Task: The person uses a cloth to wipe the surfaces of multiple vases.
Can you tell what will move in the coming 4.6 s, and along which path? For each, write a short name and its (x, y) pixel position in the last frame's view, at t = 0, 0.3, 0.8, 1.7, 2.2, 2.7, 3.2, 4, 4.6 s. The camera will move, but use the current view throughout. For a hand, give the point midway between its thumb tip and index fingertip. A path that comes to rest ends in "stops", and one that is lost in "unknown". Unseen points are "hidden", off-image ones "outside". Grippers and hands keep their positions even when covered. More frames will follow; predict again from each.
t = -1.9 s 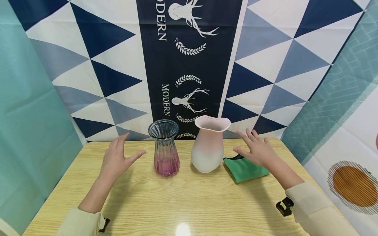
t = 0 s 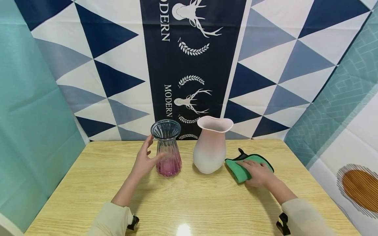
green cleaning cloth: (248, 167) (248, 166) (248, 165) (241, 173) (238, 176) (223, 177) (201, 163) (183, 153) (180, 159)
left hand: (164, 142) (167, 142) (169, 141) (171, 141) (172, 142) (169, 138) stops
right hand: (248, 171) (245, 170) (242, 166) (238, 161) (233, 166) (219, 166) (201, 149) (186, 137) (182, 143)

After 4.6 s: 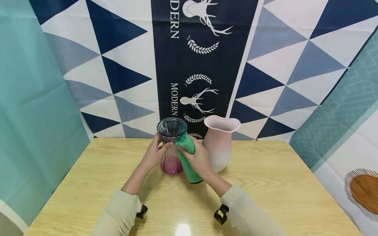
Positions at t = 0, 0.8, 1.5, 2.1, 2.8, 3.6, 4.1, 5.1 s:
green cleaning cloth: (189, 159) (192, 173) (195, 180) (193, 162) (190, 158) (191, 167) (193, 177) (194, 180)
right hand: (189, 142) (190, 155) (191, 162) (194, 145) (191, 140) (189, 150) (190, 159) (191, 161)

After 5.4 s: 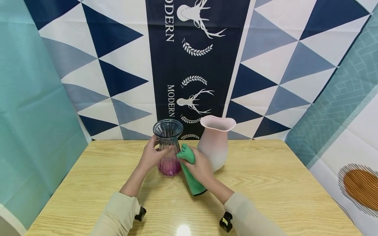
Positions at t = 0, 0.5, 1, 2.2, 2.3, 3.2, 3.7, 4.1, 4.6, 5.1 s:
green cleaning cloth: (191, 170) (190, 157) (188, 159) (188, 162) (188, 162) (191, 175) (192, 182) (194, 184) (194, 170) (191, 158)
right hand: (189, 153) (190, 140) (188, 141) (185, 141) (184, 141) (186, 154) (187, 163) (188, 165) (190, 151) (191, 140)

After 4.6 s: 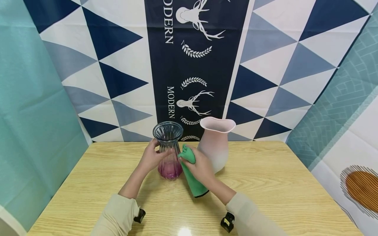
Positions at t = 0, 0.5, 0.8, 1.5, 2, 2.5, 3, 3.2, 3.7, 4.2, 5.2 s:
green cleaning cloth: (193, 172) (190, 159) (189, 157) (187, 162) (189, 167) (191, 174) (193, 181) (194, 182) (192, 172) (189, 158) (188, 163)
right hand: (189, 152) (190, 141) (189, 139) (186, 142) (187, 148) (188, 155) (188, 162) (188, 163) (188, 153) (189, 142) (187, 145)

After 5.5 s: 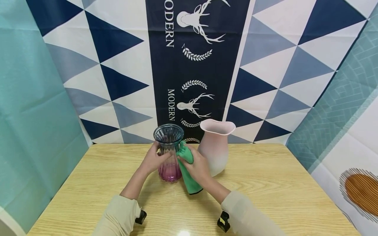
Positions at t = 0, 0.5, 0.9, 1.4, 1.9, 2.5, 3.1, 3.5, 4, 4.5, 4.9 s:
green cleaning cloth: (189, 168) (190, 175) (192, 180) (194, 184) (192, 179) (189, 161) (188, 160) (187, 162) (188, 166) (190, 173) (192, 178)
right hand: (187, 151) (188, 157) (188, 161) (188, 165) (188, 159) (190, 144) (188, 143) (186, 145) (186, 148) (188, 155) (188, 158)

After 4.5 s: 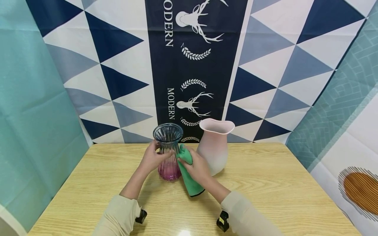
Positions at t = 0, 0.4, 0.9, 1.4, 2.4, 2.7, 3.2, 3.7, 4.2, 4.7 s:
green cleaning cloth: (190, 171) (191, 176) (192, 180) (194, 184) (192, 170) (190, 159) (189, 154) (189, 153) (188, 161) (189, 164)
right hand: (187, 153) (187, 157) (188, 161) (188, 166) (188, 150) (188, 142) (190, 138) (190, 139) (186, 143) (187, 147)

